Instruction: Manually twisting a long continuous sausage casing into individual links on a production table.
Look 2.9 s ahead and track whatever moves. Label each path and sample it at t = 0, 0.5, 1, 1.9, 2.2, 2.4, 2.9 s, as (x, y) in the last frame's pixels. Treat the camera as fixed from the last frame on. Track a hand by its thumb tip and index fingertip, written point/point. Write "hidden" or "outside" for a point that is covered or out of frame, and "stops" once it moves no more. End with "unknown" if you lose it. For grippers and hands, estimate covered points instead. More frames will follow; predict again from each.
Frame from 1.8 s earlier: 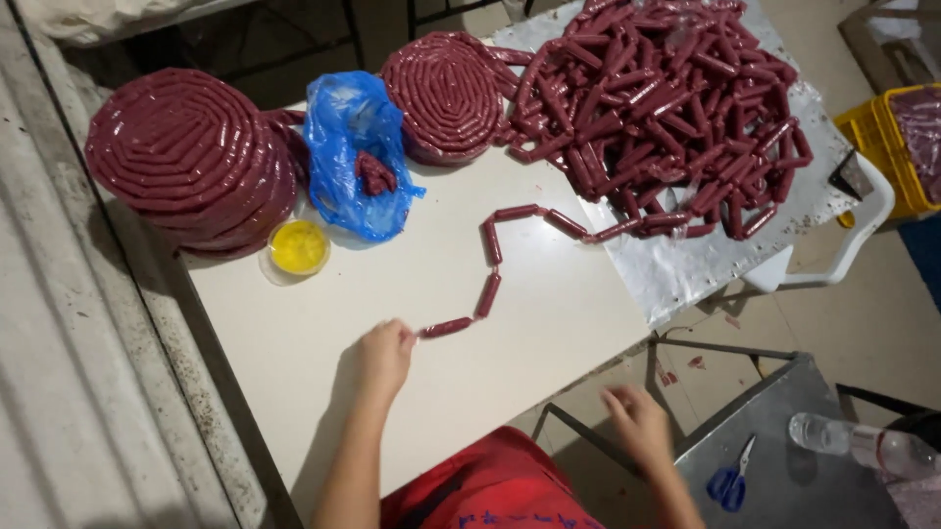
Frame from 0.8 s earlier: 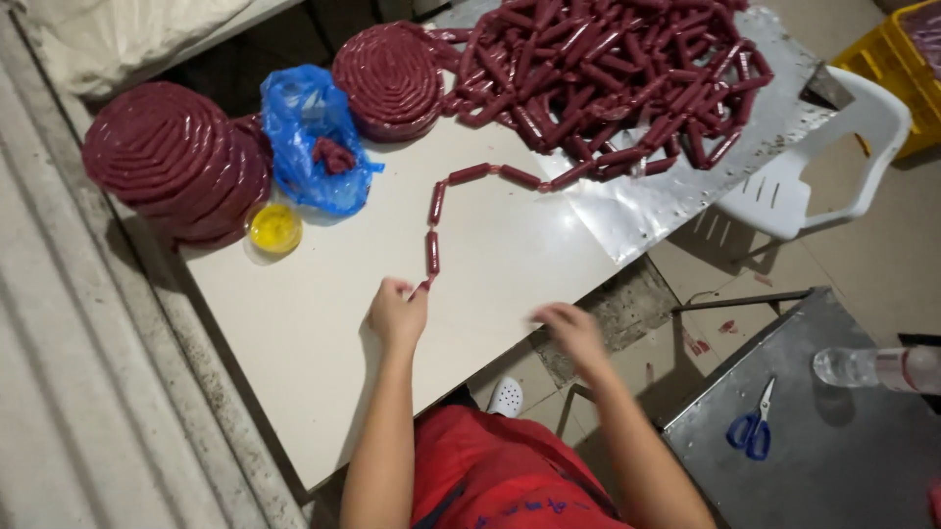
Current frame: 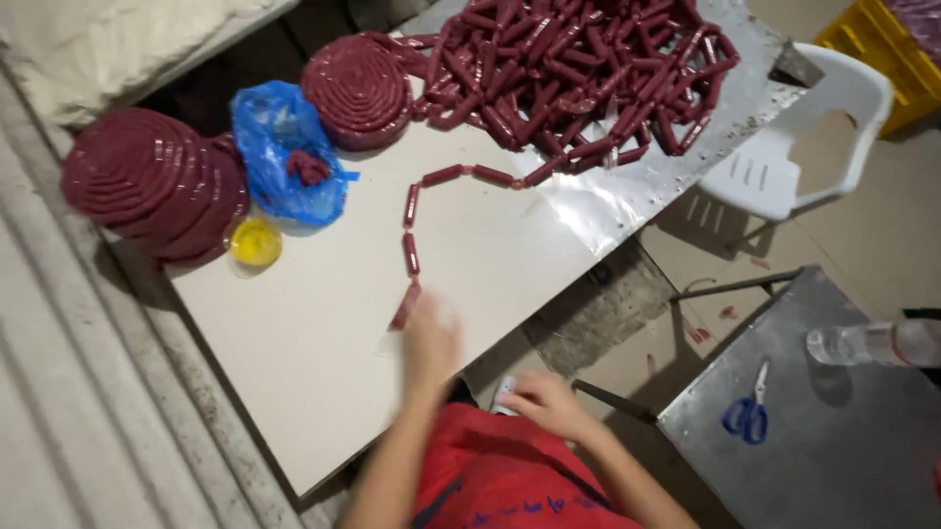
left hand: (455, 326)/(442, 309) (403, 334)/(385, 333) (401, 329)/(400, 334) (425, 377)/(413, 358) (409, 333)/(401, 335) (405, 332)/(404, 336) (416, 334)/(415, 343)
right hand: (522, 375)/(527, 382) (466, 369)/(463, 375) (574, 390)/(570, 399) (429, 366)/(427, 368) (499, 349)/(498, 350) (591, 378)/(610, 391) (614, 440)/(641, 463)

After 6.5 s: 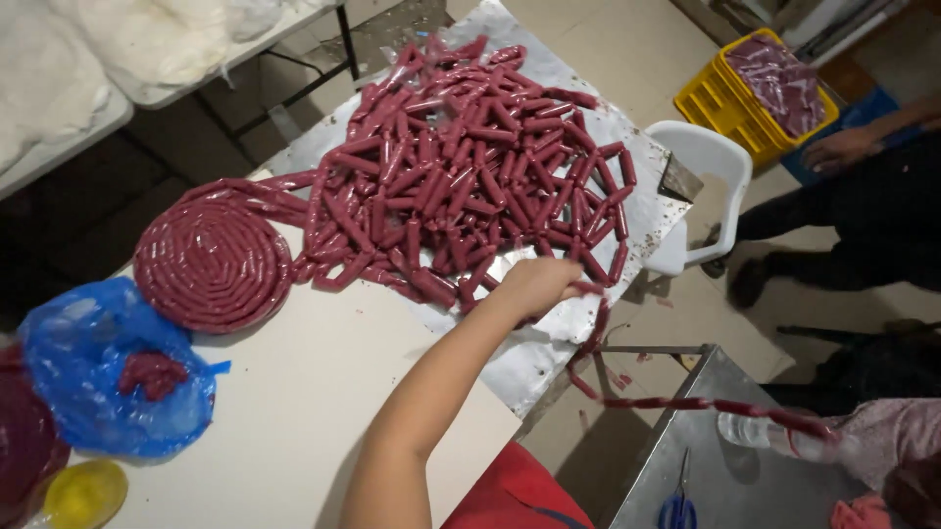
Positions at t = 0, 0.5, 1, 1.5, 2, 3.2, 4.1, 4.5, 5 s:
chain of red sausage links: (591, 341) (509, 178) (483, 314) (458, 329) stops
left hand: (583, 294)/(574, 284) (391, 199)/(380, 196) (483, 375)/(475, 344) (332, 418)/(322, 404) (415, 370)/(407, 366) (415, 371)/(408, 361) (416, 370)/(407, 369) stops

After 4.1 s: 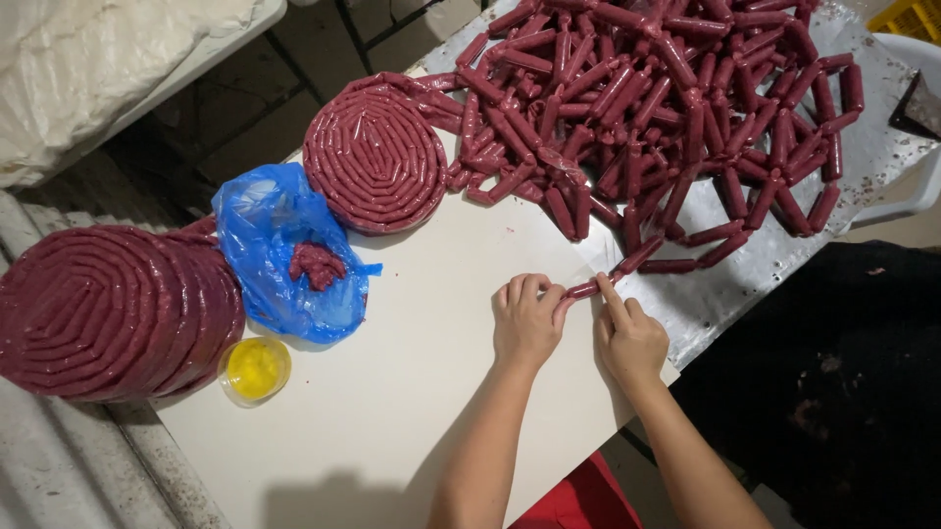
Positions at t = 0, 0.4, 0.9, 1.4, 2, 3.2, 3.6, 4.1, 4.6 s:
left hand: (570, 300)/(559, 298) (571, 301)/(559, 299) (571, 301)/(558, 299) (569, 300)/(558, 299) (572, 302)/(559, 295) (579, 307)/(553, 277) (571, 305)/(558, 286) (567, 302)/(566, 289) (565, 302)/(560, 298)

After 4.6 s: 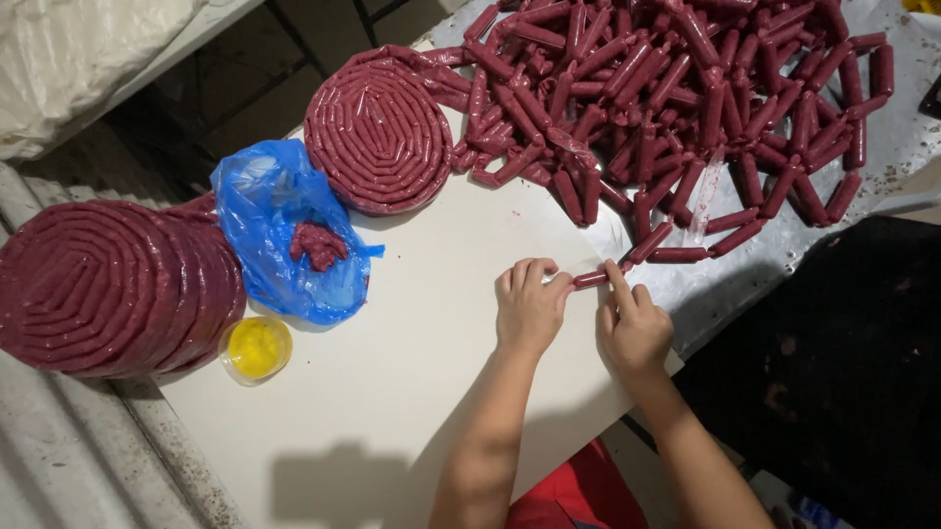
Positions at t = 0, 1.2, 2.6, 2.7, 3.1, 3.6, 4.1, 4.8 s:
left hand: (572, 288)/(566, 284) (593, 301)/(556, 243) unknown

